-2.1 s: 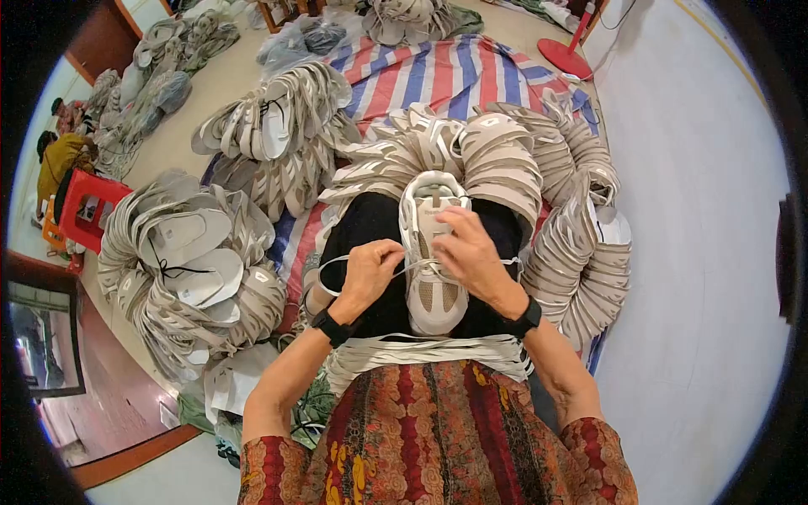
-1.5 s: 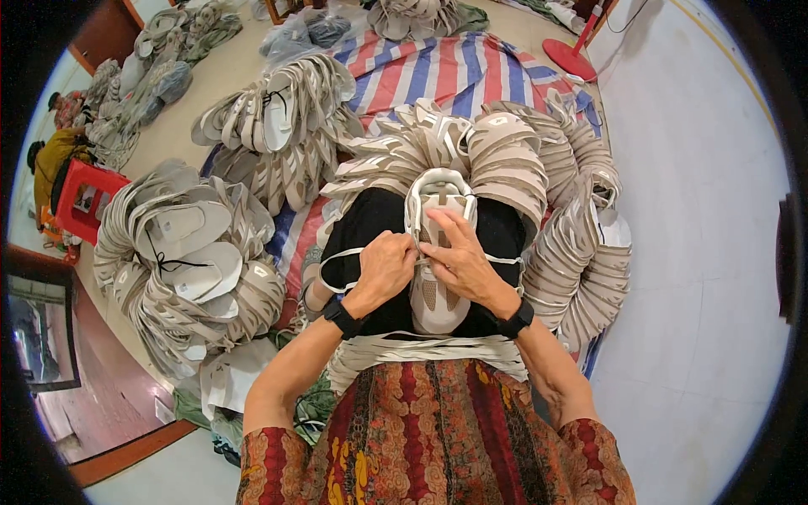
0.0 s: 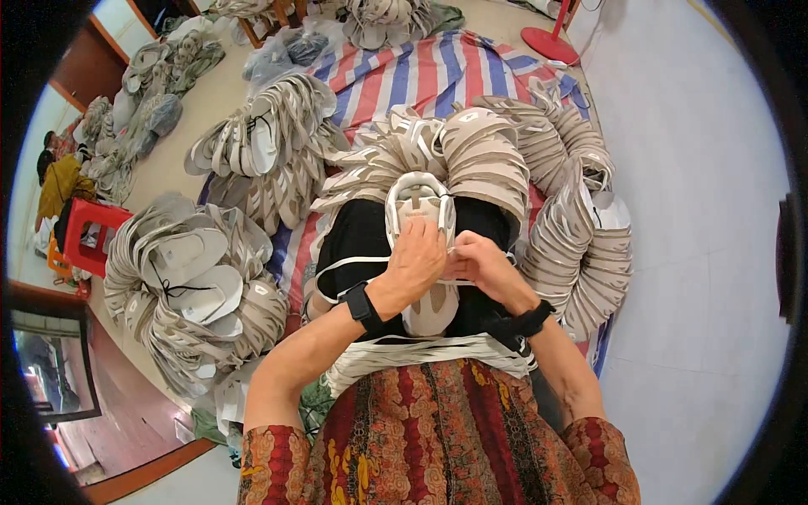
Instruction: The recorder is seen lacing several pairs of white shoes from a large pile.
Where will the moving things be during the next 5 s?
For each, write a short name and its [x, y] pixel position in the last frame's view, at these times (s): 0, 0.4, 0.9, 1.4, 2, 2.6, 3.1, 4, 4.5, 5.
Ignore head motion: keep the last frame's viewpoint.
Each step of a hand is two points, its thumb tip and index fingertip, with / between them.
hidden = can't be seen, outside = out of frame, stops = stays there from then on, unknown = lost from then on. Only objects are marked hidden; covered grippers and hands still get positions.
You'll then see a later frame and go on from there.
white shoelace: [443, 264] [421, 251] [421, 255] [422, 255] [415, 253] [422, 255] stops
left hand: [439, 252]/[434, 247] [245, 239]/[242, 236] [395, 253]/[392, 239] [309, 214]/[302, 206] [363, 268]/[355, 256] [400, 264]/[399, 258] [404, 260]/[406, 254] [399, 260]/[397, 262] [392, 249]/[379, 252] [379, 254]/[378, 251]
right hand: [458, 245]/[456, 253] [595, 182]/[584, 175] [477, 297]/[475, 262] [504, 246]/[495, 228] [438, 251]/[438, 242] [559, 224]/[560, 207] [442, 261]/[449, 262] [437, 244]/[441, 248] [436, 248]/[439, 251] [446, 237]/[446, 239]

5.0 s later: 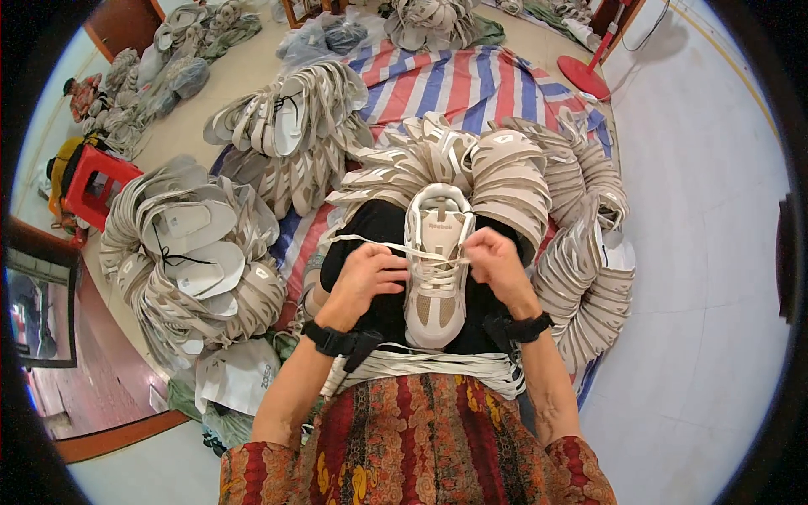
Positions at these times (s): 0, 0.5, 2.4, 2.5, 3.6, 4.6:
white shoelace: [437, 261] [437, 261] [444, 270] [446, 271] [449, 271] [416, 270]
left hand: [394, 260]/[393, 256] [408, 257]/[427, 244] [138, 311]/[139, 308] [132, 311]/[133, 307] [452, 248]/[454, 247] [404, 259]/[404, 264]
right hand: [464, 254]/[464, 256] [465, 259]/[463, 267] [720, 268]/[720, 271] [724, 270]/[725, 272] [469, 266]/[465, 266] [430, 272]/[428, 255]

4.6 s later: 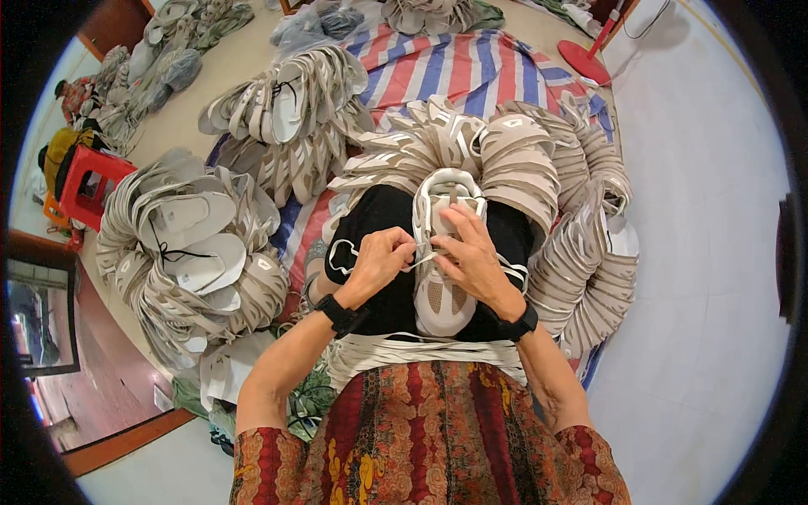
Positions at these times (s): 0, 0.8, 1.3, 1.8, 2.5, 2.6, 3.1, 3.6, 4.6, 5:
white shoelace: [427, 258] [433, 256] [453, 257] stops
left hand: [414, 246]/[413, 251] [418, 247]/[427, 222] [461, 242]/[467, 232] [442, 242]/[443, 239] [441, 209]/[443, 197] [448, 204]/[450, 190] [450, 207]/[452, 195] [447, 204]/[449, 191] [440, 234]/[440, 226] [435, 238]/[434, 232]
right hand: [441, 259]/[439, 242] [439, 242]/[438, 238] [483, 240]/[477, 220] [471, 260]/[472, 233] [464, 269]/[462, 262] [470, 246]/[469, 239] [460, 243]/[461, 237] [455, 241]/[454, 233] [462, 287]/[463, 283] [461, 288]/[462, 283]

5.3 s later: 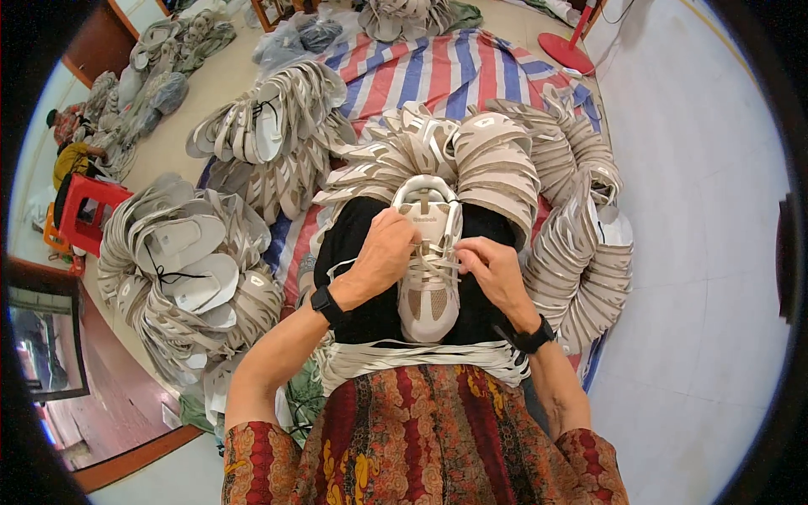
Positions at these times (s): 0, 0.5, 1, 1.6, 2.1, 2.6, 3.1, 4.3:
left hand: [415, 245]/[414, 241] [414, 241]/[412, 236] [408, 243]/[402, 240] [415, 242]/[411, 240] [296, 227]/[291, 231] [391, 238]/[388, 228] [377, 231]/[369, 224] [400, 268]/[399, 256]
right hand: [455, 258]/[454, 251] [435, 242]/[442, 245] [461, 240]/[460, 220] [442, 246]/[444, 232] [533, 209]/[537, 204] [475, 300]/[471, 288] [539, 242]/[526, 235] [528, 230]/[531, 233]

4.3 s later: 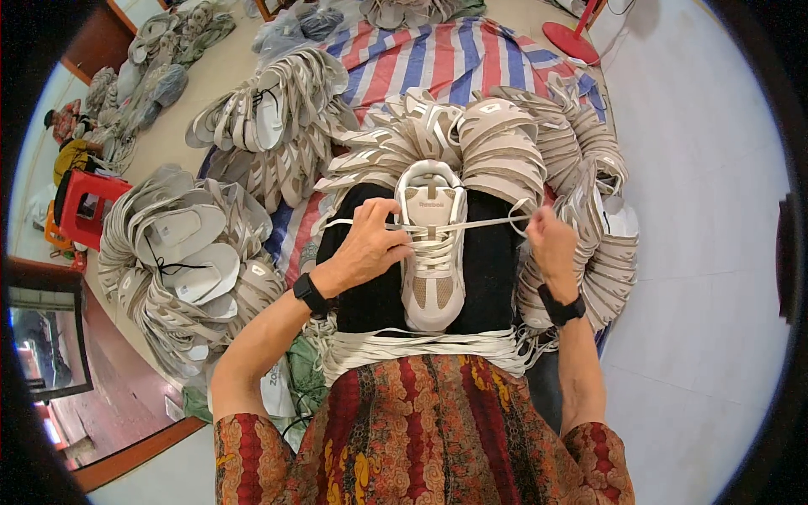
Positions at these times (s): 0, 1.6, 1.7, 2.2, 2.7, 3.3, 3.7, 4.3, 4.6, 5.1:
left hand: [404, 255]/[402, 244] [409, 238]/[414, 232] [411, 237]/[415, 231] [418, 231]/[406, 235] [417, 233]/[407, 232] [411, 236]/[412, 221] [437, 247]/[446, 232] [447, 239]/[451, 230] [442, 235]/[446, 227] [441, 233]/[443, 228]
right hand: [534, 218]/[537, 221] [462, 236]/[445, 218] [462, 236]/[444, 227] [437, 219]/[439, 219] [451, 218]/[456, 237] [454, 235]/[445, 213] [460, 260]/[465, 256] [454, 232]/[453, 223] [460, 228]/[456, 222] [457, 236]/[449, 230]

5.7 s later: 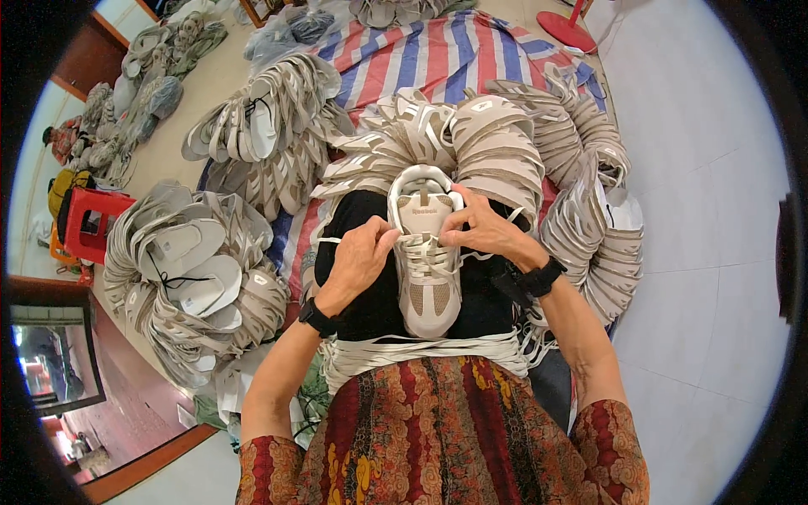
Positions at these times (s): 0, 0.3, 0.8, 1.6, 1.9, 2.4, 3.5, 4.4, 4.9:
left hand: [396, 232]/[386, 233] [396, 242]/[391, 246] [398, 242]/[399, 233] [378, 238]/[365, 242] [386, 232]/[397, 212] [398, 238]/[405, 228] [405, 244]/[403, 233] [405, 252]/[402, 248] [402, 254]/[402, 248]
right hand: [445, 242]/[443, 239] [444, 243]/[445, 240] [444, 239]/[449, 237] [440, 245]/[442, 238] [446, 256]/[458, 246] [446, 232]/[450, 231] [441, 238]/[440, 224] [441, 253]/[440, 249] [444, 250]/[443, 251]

